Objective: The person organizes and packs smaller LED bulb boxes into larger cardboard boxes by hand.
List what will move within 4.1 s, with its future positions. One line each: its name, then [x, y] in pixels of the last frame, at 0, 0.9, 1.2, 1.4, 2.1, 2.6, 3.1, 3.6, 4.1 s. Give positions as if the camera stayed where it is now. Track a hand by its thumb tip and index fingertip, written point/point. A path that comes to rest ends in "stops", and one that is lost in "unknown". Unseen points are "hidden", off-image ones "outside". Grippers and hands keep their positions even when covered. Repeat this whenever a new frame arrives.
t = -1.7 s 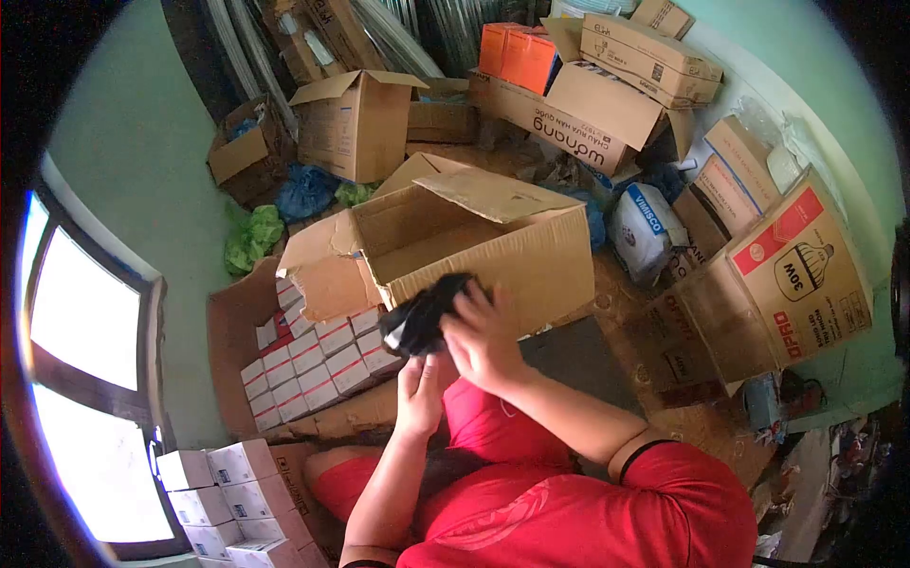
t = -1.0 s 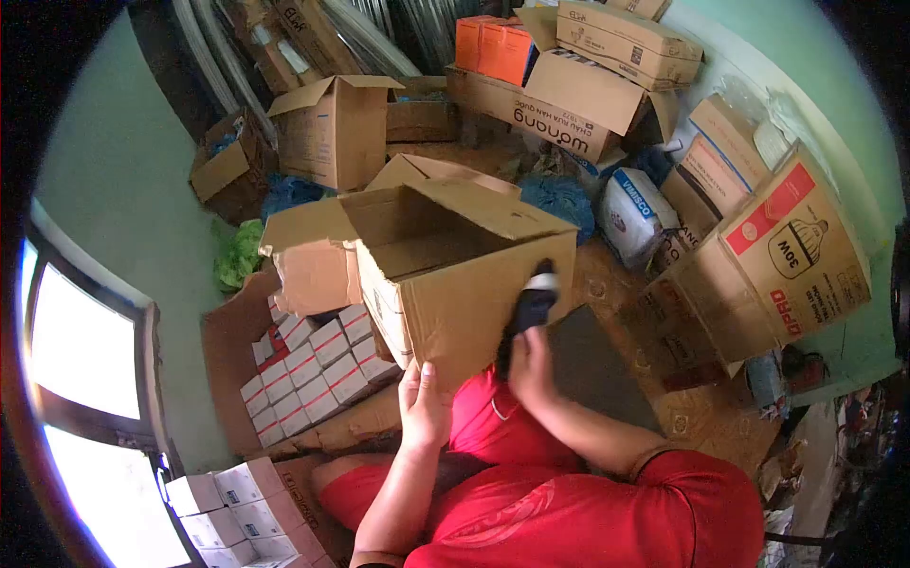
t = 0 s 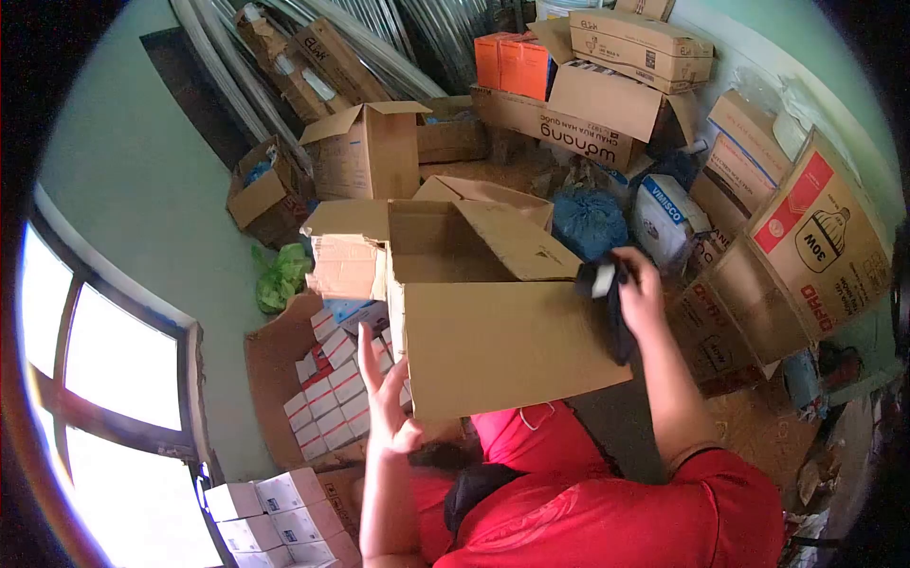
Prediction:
empty brown cardboard box with torn flaps: [469, 291] [477, 261] [487, 250] [463, 277] [468, 260] [456, 283] [448, 289] [464, 256] [423, 286]
black cloth: [607, 298] [547, 227] [432, 248] [521, 228] [431, 271] [594, 284] [594, 359] [641, 237] [677, 243]
left hand: [423, 417]/[420, 350] [433, 270]/[418, 245] [438, 295]/[419, 251] [433, 296]/[413, 254] [438, 316]/[430, 275] [429, 314]/[408, 273] [495, 319]/[515, 293] [358, 347]/[361, 298] [393, 348]/[380, 350]
right hand: [608, 281]/[602, 264] [525, 240]/[533, 233] [423, 297]/[420, 267] [503, 234]/[512, 230] [402, 328]/[407, 304] [610, 269]/[608, 264] [640, 278]/[608, 267] [643, 173]/[623, 173] [706, 203]/[691, 198]

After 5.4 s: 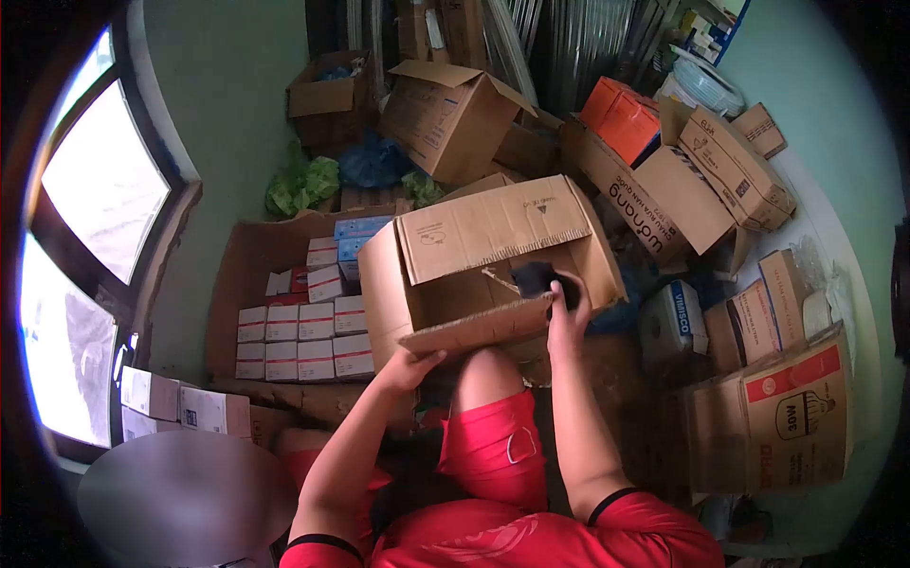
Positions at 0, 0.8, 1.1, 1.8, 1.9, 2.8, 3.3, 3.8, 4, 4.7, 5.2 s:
empty brown cardboard box with torn flaps: [486, 273] [474, 276] [461, 276] [479, 298] [480, 300] [463, 303] [494, 296] [503, 292] [508, 291] [530, 293] [541, 295]
black cloth: [543, 283] [533, 275] [464, 288] hidden hidden [631, 301] [547, 433] [633, 356] [544, 352] [603, 340] [548, 378]
left hand: [442, 352]/[448, 343] [440, 309]/[445, 292] [450, 321]/[452, 298] [350, 338]/[359, 338] [359, 333]/[370, 336] [498, 400]/[485, 364] [388, 325]/[394, 313] [445, 399]/[439, 381] [468, 397]/[463, 378] [472, 416]/[475, 389] [464, 401]/[460, 364]
right hand: [554, 284]/[559, 278] [527, 297]/[541, 283] [459, 324]/[456, 303] [602, 351]/[574, 343] [611, 354]/[575, 340] [679, 285]/[642, 268] [536, 405]/[535, 401] [642, 352]/[649, 333] [525, 361]/[536, 337] [596, 344]/[592, 333] [546, 393]/[558, 357]

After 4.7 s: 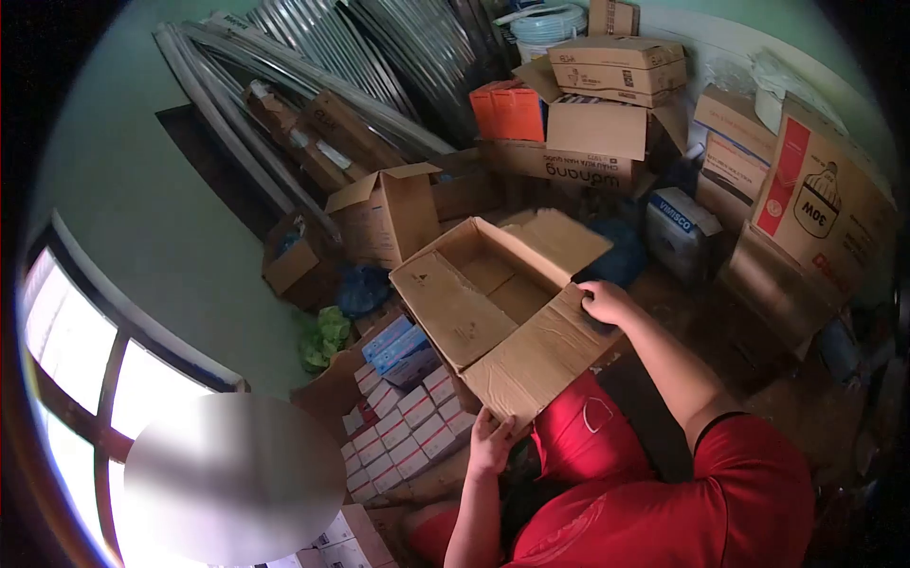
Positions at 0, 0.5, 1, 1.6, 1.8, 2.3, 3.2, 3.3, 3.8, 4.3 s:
empty brown cardboard box with torn flaps: [495, 305] [501, 301] [497, 308] [495, 312] [487, 313] [467, 334] [469, 333] [474, 333] [484, 303] [478, 306]
black cloth: [586, 295] [541, 355] [564, 312] [568, 312] [551, 313] [459, 396] [478, 422] [487, 425] [645, 302] [583, 276]
left hand: [514, 419]/[506, 399] [495, 411]/[479, 387] [487, 425]/[470, 404] [494, 430]/[476, 411] [500, 429]/[483, 408] [509, 429]/[489, 411] [516, 454]/[505, 420] [518, 457]/[505, 423] [465, 385]/[453, 372] [477, 384]/[444, 363]
right hand: [581, 303]/[576, 297] [548, 367]/[538, 335] [574, 328]/[569, 302] [572, 328]/[565, 308] [548, 341]/[540, 329] [477, 404]/[453, 398] [487, 449]/[464, 427] [501, 447]/[476, 431] [655, 299]/[640, 277] [573, 278]/[570, 254]

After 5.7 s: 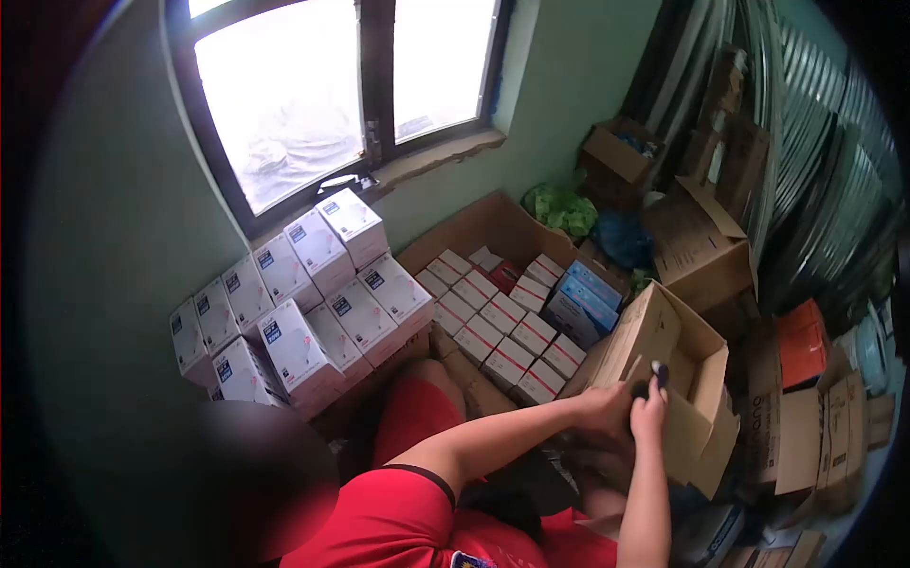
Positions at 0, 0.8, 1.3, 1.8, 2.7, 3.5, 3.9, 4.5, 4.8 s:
empty brown cardboard box with torn flaps: [665, 376] [663, 380] [669, 380] [669, 384] [681, 409] [673, 399] [657, 392] [684, 409] [668, 366]
black cloth: [650, 382] [635, 365] [687, 448] [630, 383] [665, 561] [636, 506] [624, 500] [663, 553] [689, 517]
left hand: [613, 434]/[623, 392] [609, 440]/[622, 395] [607, 443]/[625, 391] [605, 438]/[622, 391] [597, 436]/[612, 447] [607, 437]/[605, 426] [544, 412]/[554, 380] [596, 439]/[605, 403] [582, 424]/[595, 392]
right hand: [644, 399]/[654, 377] [631, 387]/[636, 360] [684, 450]/[693, 433] [624, 407]/[631, 379] [683, 554]/[679, 546] [665, 477]/[660, 484] [655, 483]/[655, 482] [691, 529]/[699, 522] [727, 500]/[733, 493]

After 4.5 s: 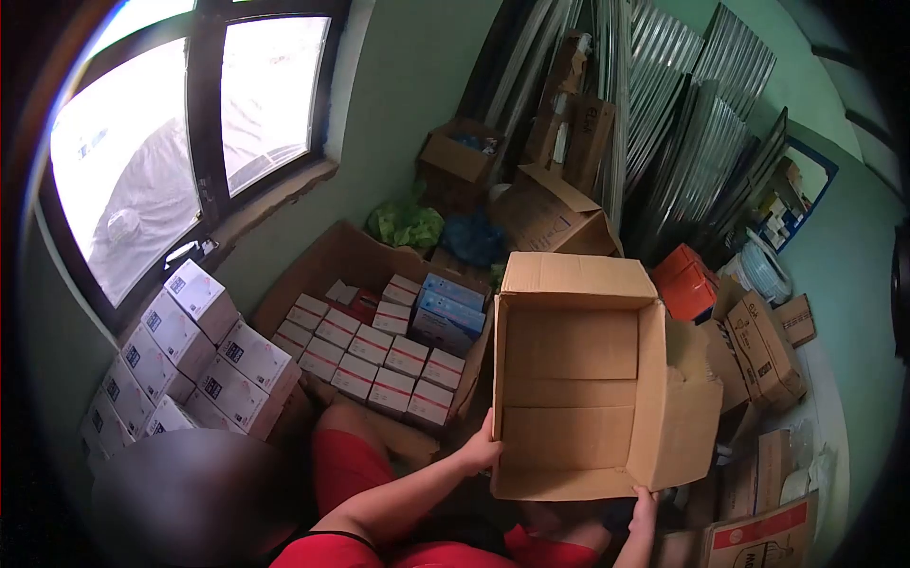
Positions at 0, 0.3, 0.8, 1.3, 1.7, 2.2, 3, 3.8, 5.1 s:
empty brown cardboard box with torn flaps: [580, 386] [547, 355] [411, 250] [389, 266] [390, 297] [400, 334] [403, 339] [396, 349] [401, 349]
black cloth: [623, 514] [630, 476] [571, 456] [503, 443] hidden hidden hidden [522, 380] [547, 387]
left hand: [502, 442]/[498, 405] [481, 436]/[482, 402] [394, 345]/[396, 331] [390, 359]/[356, 329] [399, 399]/[365, 367] [424, 419]/[403, 401] [422, 409]/[415, 401] [415, 408]/[407, 406] [413, 405]/[411, 410]
right hand: [638, 485]/[644, 475] [660, 451]/[665, 441] [603, 432]/[596, 425] [526, 399]/[527, 390] [454, 376]/[471, 360] [467, 396]/[475, 394] [470, 406]/[477, 400] [565, 353]/[568, 342] [585, 351]/[590, 345]

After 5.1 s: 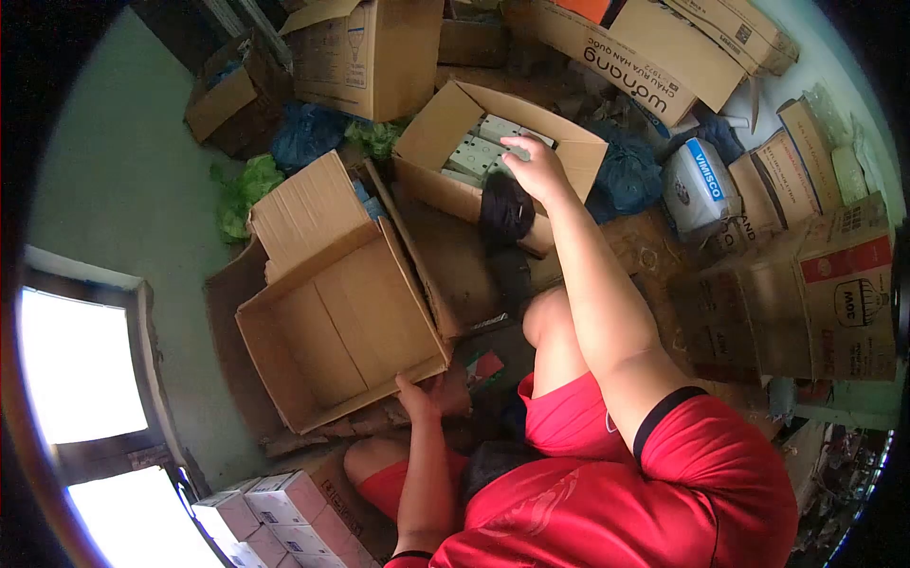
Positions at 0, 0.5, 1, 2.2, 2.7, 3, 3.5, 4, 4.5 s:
flat brown cardboard sheet: [458, 270] [458, 270] [458, 270] [458, 270] [458, 270] [483, 265] [476, 266] [473, 275] [482, 276]
left hand: [398, 372]/[405, 366] [418, 395]/[431, 383] [401, 525]/[390, 498] [427, 523]/[416, 508] [515, 364]/[505, 353] [467, 303]/[450, 309] [479, 301]/[452, 305] [484, 321]/[463, 320] [528, 355]/[519, 359]
right hand: [504, 155]/[505, 138] [436, 192]/[437, 180] [454, 265]/[444, 247] [581, 268]/[570, 262] [567, 260]/[571, 264] [569, 258]/[573, 262] [554, 265]/[558, 253] [572, 265]/[574, 257] [563, 276]/[564, 272]

